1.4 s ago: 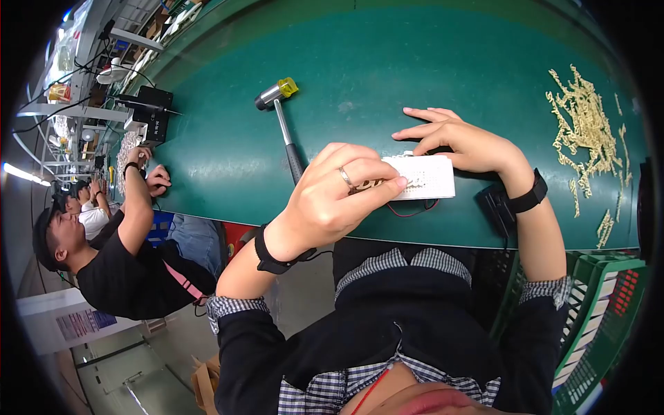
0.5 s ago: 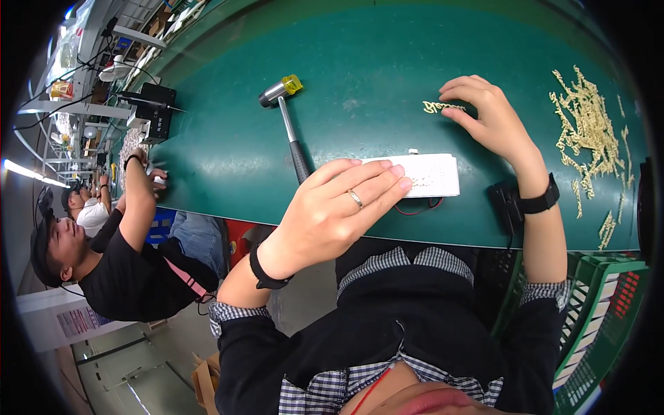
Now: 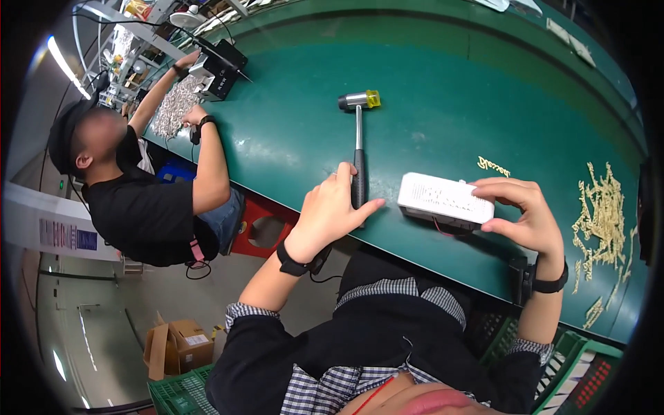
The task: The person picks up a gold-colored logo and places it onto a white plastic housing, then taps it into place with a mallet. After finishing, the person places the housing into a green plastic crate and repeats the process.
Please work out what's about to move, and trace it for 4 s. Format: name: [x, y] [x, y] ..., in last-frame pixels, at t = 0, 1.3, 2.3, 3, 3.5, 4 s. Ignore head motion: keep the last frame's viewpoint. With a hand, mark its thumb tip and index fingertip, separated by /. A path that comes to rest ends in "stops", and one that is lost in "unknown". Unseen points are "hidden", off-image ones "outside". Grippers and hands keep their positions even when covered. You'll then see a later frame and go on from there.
mallet with black and yellow head: [359, 147] [359, 191] [377, 188] [313, 184] [379, 211] [370, 206]
white plastic housing: [446, 202] [433, 169] [438, 175] [433, 181] [426, 181] [432, 174]
gold script logo: [446, 199] [432, 160] [440, 170] [433, 173] [436, 168] [438, 163]
left hand: [366, 197]/[359, 162] [322, 255]/[327, 210] [329, 268]/[333, 228] [307, 271]/[308, 231] [332, 277]/[338, 233] [340, 255]/[348, 217]
right hand: [483, 238]/[476, 195] [468, 195]/[483, 133] [464, 201]/[483, 133] [463, 212]/[484, 139] [461, 207]/[484, 138] [469, 195]/[488, 133]

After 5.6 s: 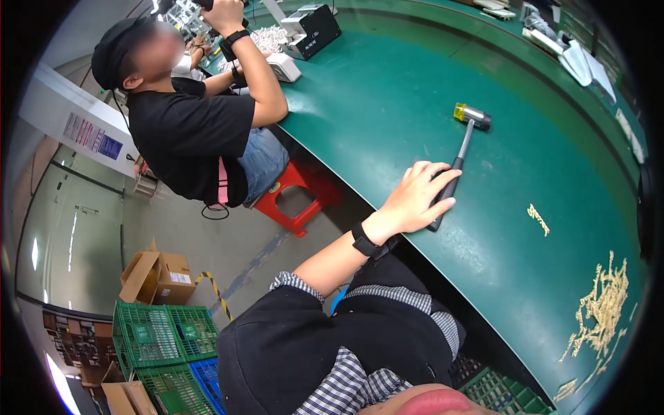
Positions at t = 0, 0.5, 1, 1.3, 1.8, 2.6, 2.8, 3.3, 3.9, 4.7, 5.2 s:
mallet with black and yellow head: [460, 161] [458, 161] [455, 157] [455, 157] [455, 157] [455, 157] [455, 157] [455, 157] [455, 157] [479, 136] [492, 155]
white plastic housing: [283, 67] [283, 67] [397, 84] [405, 86] [440, 118] [511, 237] [507, 239] [505, 240] [509, 236] [542, 195] [538, 196]
gold script logo: [537, 219] [537, 219] [537, 219] [537, 219] [540, 213] [523, 237] [503, 220] [505, 235] [506, 231] [541, 186] [537, 188]
left hand: [451, 203]/[457, 172] [450, 204]/[456, 173] [409, 97]/[402, 63] [418, 86]/[407, 67] [421, 134]/[415, 99] [500, 231]/[522, 227] [495, 226]/[514, 227] [492, 234]/[513, 234] [468, 234]/[490, 209] [436, 174]/[440, 184] [451, 186]/[438, 198]

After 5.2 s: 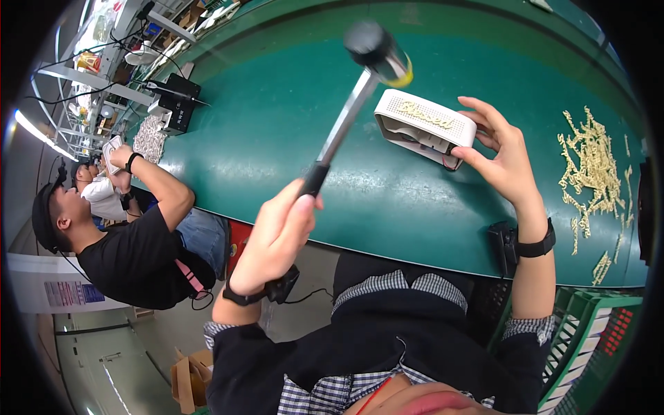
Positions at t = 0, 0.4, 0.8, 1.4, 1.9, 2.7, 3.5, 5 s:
mallet with black and yellow head: [340, 130] [383, 155] [361, 147] [354, 147] [349, 150] [392, 177] [351, 138] [345, 134]
white plastic housing: [425, 128] [427, 126] [423, 128] [426, 128] [428, 129] [425, 121] [420, 128] outside
left hand: [310, 195]/[318, 205] [327, 227]/[333, 238] [334, 217]/[344, 228] [316, 214]/[327, 222] [327, 210]/[337, 216] [357, 225]/[354, 235] [356, 197]/[352, 167] [325, 181]/[322, 153]

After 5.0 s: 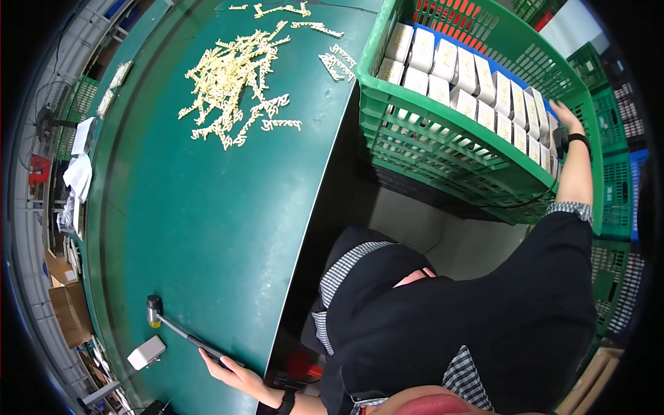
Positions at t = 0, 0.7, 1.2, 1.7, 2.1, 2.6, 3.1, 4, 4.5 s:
white plastic housing: [553, 122] [540, 134] hidden hidden hidden hidden hidden hidden hidden
white plastic housing: [146, 353] [146, 353] [146, 353] [136, 340] [135, 357] [224, 316] [224, 317] [215, 338] [222, 317]
gold script logo: hidden hidden hidden hidden hidden [243, 131] [255, 139] [203, 356] [214, 332]
left hand: [219, 358]/[198, 352] [221, 355]/[199, 350] [227, 352]/[197, 354] [128, 335]/[131, 355] [157, 380]/[136, 372] [239, 352]/[204, 334] [239, 351]/[202, 334] [211, 353]/[198, 352] [217, 341]/[212, 337]

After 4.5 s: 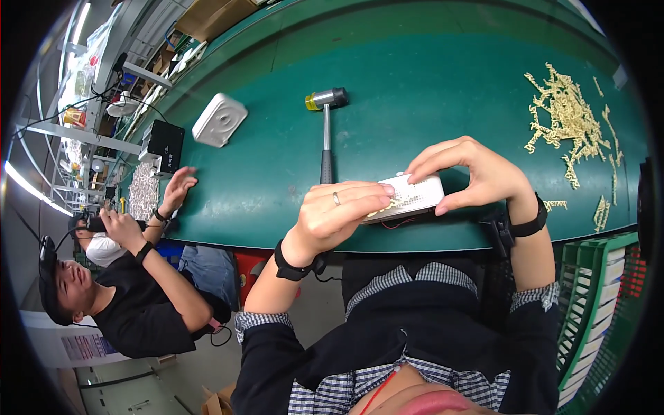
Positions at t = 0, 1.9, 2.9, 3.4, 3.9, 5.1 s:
white plastic housing: [403, 198] [420, 199] [419, 196] [400, 196] stops
gold script logo: [399, 201] [404, 203] hidden hidden [369, 220] [369, 220]
left hand: [370, 200]/[384, 197] [377, 211]/[392, 199] [402, 255]/[402, 200] [143, 215]/[246, 291] [538, 272]/[490, 270] [526, 247]/[485, 283]
right hand: [440, 218]/[417, 183] [447, 223]/[429, 196] [447, 165]/[412, 125] outside outside outside

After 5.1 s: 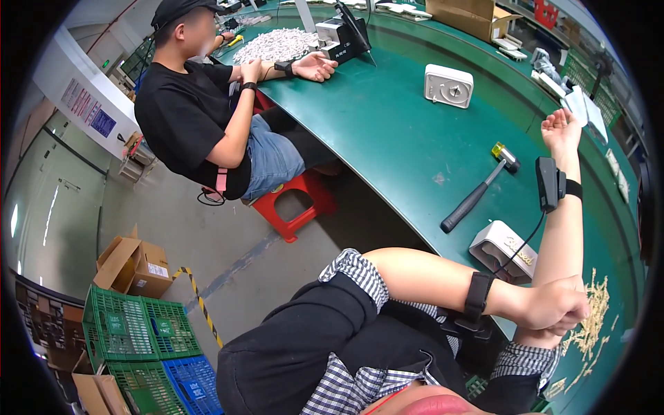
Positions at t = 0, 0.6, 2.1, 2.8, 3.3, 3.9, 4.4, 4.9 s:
mallet with black and yellow head: [485, 185] [485, 185] [485, 185] [489, 184] [481, 162] [464, 203] [467, 203] [472, 176]
white plastic housing: [504, 252] [504, 252] [515, 261] [517, 227] [516, 229] [513, 228] stops
gold script logo: [518, 250] [518, 250] [521, 247] [535, 215] [541, 221] [537, 221] stops
left hand: [583, 319]/[555, 328] [524, 360]/[555, 332] [501, 264]/[521, 236] [466, 214]/[462, 187] [465, 176]/[460, 184] [440, 216]/[425, 229] [451, 232]/[425, 241] [460, 229]/[429, 247]
right hand: [567, 107]/[564, 110] [584, 118]/[582, 121] [529, 283]/[531, 244] [535, 252]/[535, 229] [531, 254]/[541, 228] [528, 256]/[538, 230] stops

